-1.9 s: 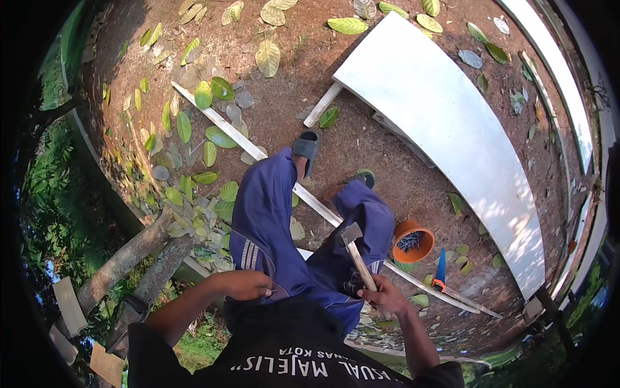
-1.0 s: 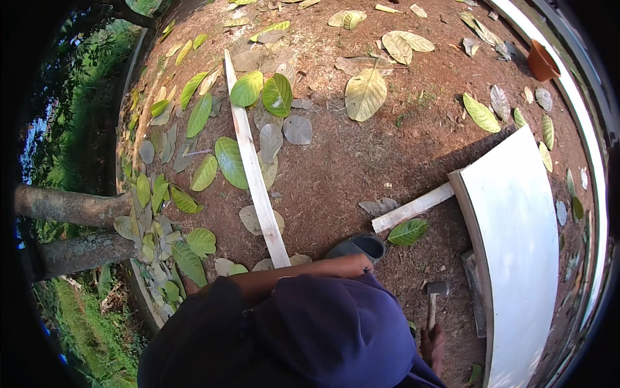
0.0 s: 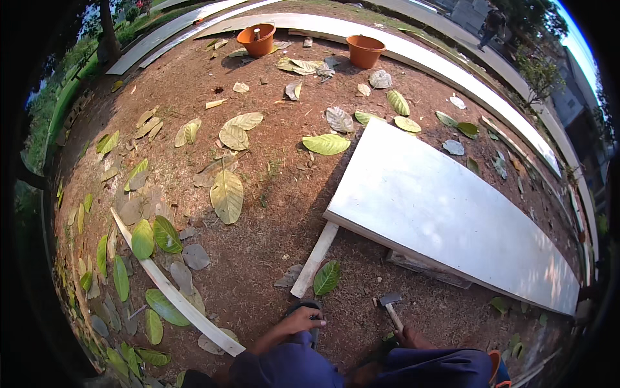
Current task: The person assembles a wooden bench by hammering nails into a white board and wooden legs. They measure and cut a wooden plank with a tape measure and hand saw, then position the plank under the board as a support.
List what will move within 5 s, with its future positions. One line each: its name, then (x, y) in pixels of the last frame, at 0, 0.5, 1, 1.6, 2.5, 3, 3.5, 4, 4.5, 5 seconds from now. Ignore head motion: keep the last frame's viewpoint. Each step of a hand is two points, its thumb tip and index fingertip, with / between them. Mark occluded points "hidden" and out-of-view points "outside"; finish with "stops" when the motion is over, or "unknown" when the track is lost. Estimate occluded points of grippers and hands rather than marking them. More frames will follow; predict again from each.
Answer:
hatchet with wooden handle: (393, 313) (378, 319) (374, 319) (372, 318) (440, 309) (461, 274) (459, 275) (464, 272) (478, 268) (460, 276)
handful of nails: hidden (312, 307) (390, 259) (432, 253) (430, 254) (435, 256) (433, 253) stops
left hand: (326, 324)/(323, 324) (322, 316)/(320, 316) (393, 268)/(388, 263) (439, 258)/(435, 257) (433, 260)/(431, 255) (439, 261)/(436, 258) (439, 259)/(437, 255) (440, 261)/(436, 256) (439, 261)/(436, 256) (443, 255)/(442, 249)
right hand: (395, 332)/(402, 334) (379, 337)/(385, 338) (375, 336)/(377, 338) (376, 335)/(376, 337) (431, 331)/(430, 325) (459, 299)/(460, 293) (459, 296)/(455, 301) (461, 297)/(462, 289) (470, 295)/(474, 285) (457, 299)/(453, 300)

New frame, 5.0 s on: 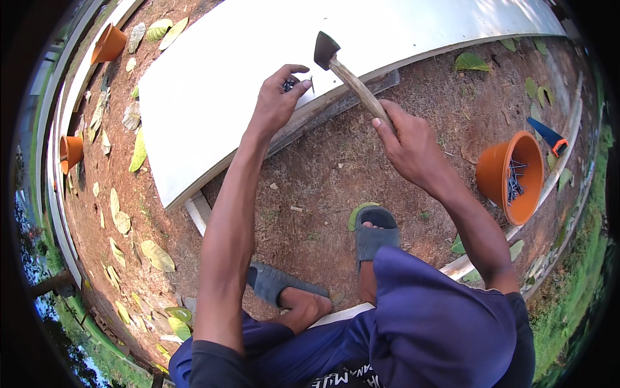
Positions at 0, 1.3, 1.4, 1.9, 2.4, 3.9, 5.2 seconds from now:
hatchet with wooden handle: (352, 81) (342, 71) (352, 36) (383, 34) (424, 26) (482, 83) (387, 58)
left hand: (307, 79)/(304, 72) (282, 83)/(279, 77) (281, 83)/(278, 78) (281, 84)/(278, 81) (280, 84)/(277, 81) (279, 86)/(274, 80) (275, 73)/(270, 77)
right hand: (379, 118)/(381, 118) (367, 107)/(385, 119) (373, 80)/(390, 98) (386, 67)/(398, 88) (400, 57)/(403, 75) (491, 65)/(449, 58) (375, 112)/(385, 120)

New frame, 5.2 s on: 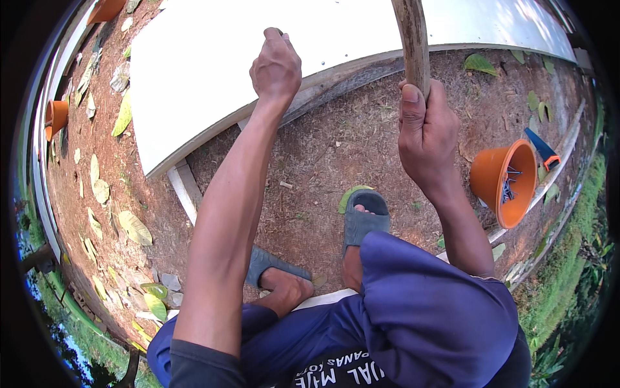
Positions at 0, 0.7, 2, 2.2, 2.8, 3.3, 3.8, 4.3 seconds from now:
hatchet with wooden handle: (413, 41) (374, 99) (368, 151) stops
large white board: (325, 29) (325, 29) (318, 16) (306, 19) (318, 7) (318, 7) (314, 19) (319, 17)
thick weathered wooden block: (339, 87) (339, 87) (318, 98) (315, 99) (322, 94) (322, 94) (320, 97) (323, 89)
short pale wooden slat: (185, 191) (185, 191) (185, 191) (185, 191) (201, 195) (194, 201) (196, 192) (196, 192)
handful of nails: hidden (274, 38) (228, 139) hidden hidden hidden (224, 150) (223, 140)
left hand: (286, 38)/(279, 42) (281, 34)/(275, 39) (219, 99)/(227, 115) (224, 108)/(232, 121) (223, 185)/(205, 194) (208, 180)/(191, 188) (210, 114)/(220, 118) (214, 106)/(222, 112)
right hand: (395, 90)/(400, 102) (387, 137)/(397, 137) (398, 60)/(416, 60) (395, 60)/(414, 56) (390, 58)/(411, 52) (391, 56)/(416, 52) (387, 59)/(417, 58) (391, 59)/(414, 59)

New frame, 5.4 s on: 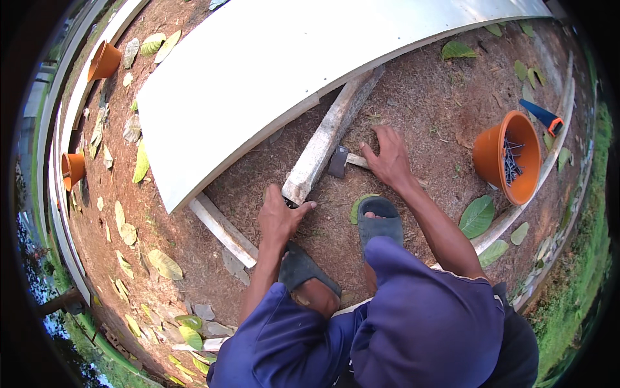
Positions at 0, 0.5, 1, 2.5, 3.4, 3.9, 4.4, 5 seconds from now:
hatchet with wooden handle: (362, 162) (423, 154) (428, 159) stops
large white board: (295, 50) (295, 50) (295, 50) (309, 24) (288, 43) (288, 43) (279, 56) (280, 58)
thick weathered wooden block: (331, 131) (348, 135) (376, 142) (390, 158) (344, 119) (355, 129) stops
squared wooden batten: (262, 137) (262, 137) (262, 137) (257, 125) (255, 136) (255, 140) (238, 155) (235, 160)
left hand: (313, 204)/(281, 193) (338, 214)/(312, 201) (353, 186)/(350, 187) (306, 99)/(306, 94) (260, 172)/(263, 175) (246, 150)/(246, 148) (243, 162)/(239, 158) (247, 158)/(243, 152)
right hand: (366, 144)/(374, 126) (408, 168)/(419, 152) (375, 182)/(372, 177) (422, 224)/(435, 195) (351, 149)/(366, 120) (316, 123)/(320, 109) (289, 118)/(291, 103) (296, 120)/(299, 110)

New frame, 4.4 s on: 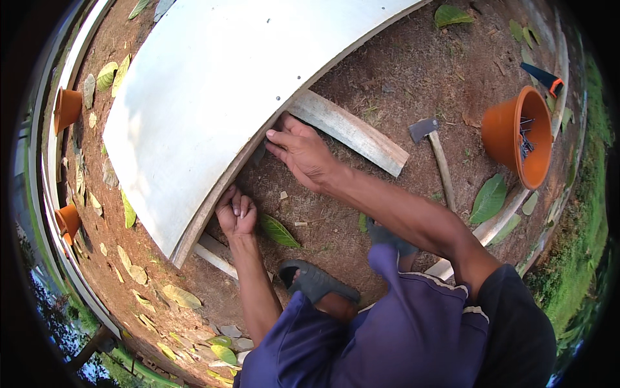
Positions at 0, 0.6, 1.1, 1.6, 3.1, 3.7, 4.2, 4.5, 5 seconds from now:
hatchet with wooden handle: (440, 157) (440, 157) (440, 157) (440, 157) (467, 148) (141, 274) (152, 269) (145, 268) (172, 286)
large white board: (242, 56) (248, 54) (263, 19) stops
squared wooden batten: (223, 184) (222, 187) (223, 177) (223, 177) (220, 194) (217, 185) (216, 191) (212, 195) (212, 198)
handful of nails: hidden hidden hidden (231, 284) (180, 247) (198, 234) (200, 235) (197, 238) (207, 268)
left hand: (230, 187)/(225, 183) (235, 181)/(229, 175) (229, 235)/(235, 235) (219, 280)/(222, 283) (184, 238)/(174, 223) (191, 226)/(184, 218) (192, 226)/(186, 216) (188, 230)/(182, 218) (189, 261)/(190, 261)
right hand: (269, 135)/(268, 111) (278, 134)/(280, 117) (411, 141)/(414, 122) (452, 183)/(456, 170) (479, 149)/(480, 156) (150, 262)/(144, 238) (151, 260)/(157, 248) (144, 268)/(144, 252) (200, 293)/(204, 278)

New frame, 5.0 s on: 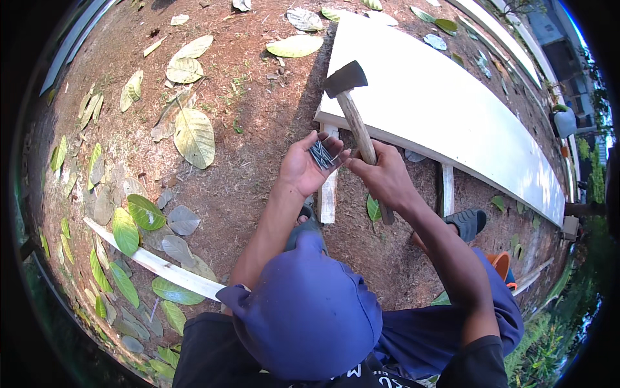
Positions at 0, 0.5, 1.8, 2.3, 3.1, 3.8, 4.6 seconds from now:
hatchet with wooden handle: (357, 128) (348, 150) (360, 159) (350, 115) (360, 87) (355, 124) (350, 114)
handful of nails: (322, 155) (330, 163) (309, 106) (311, 109) (311, 110) (292, 118) hidden
left hand: (312, 133)/(325, 134) (319, 138)/(332, 142) (325, 107)/(323, 107) (325, 107)/(324, 107) (326, 107)/(326, 107) (316, 111)/(307, 120) (357, 123)/(362, 135)
right hand: (354, 160)/(358, 159) (349, 179)/(350, 179) (365, 172)/(366, 178) (371, 135)/(376, 143) (378, 112)/(381, 126) (371, 141)/(377, 154) (368, 134)/(374, 143)

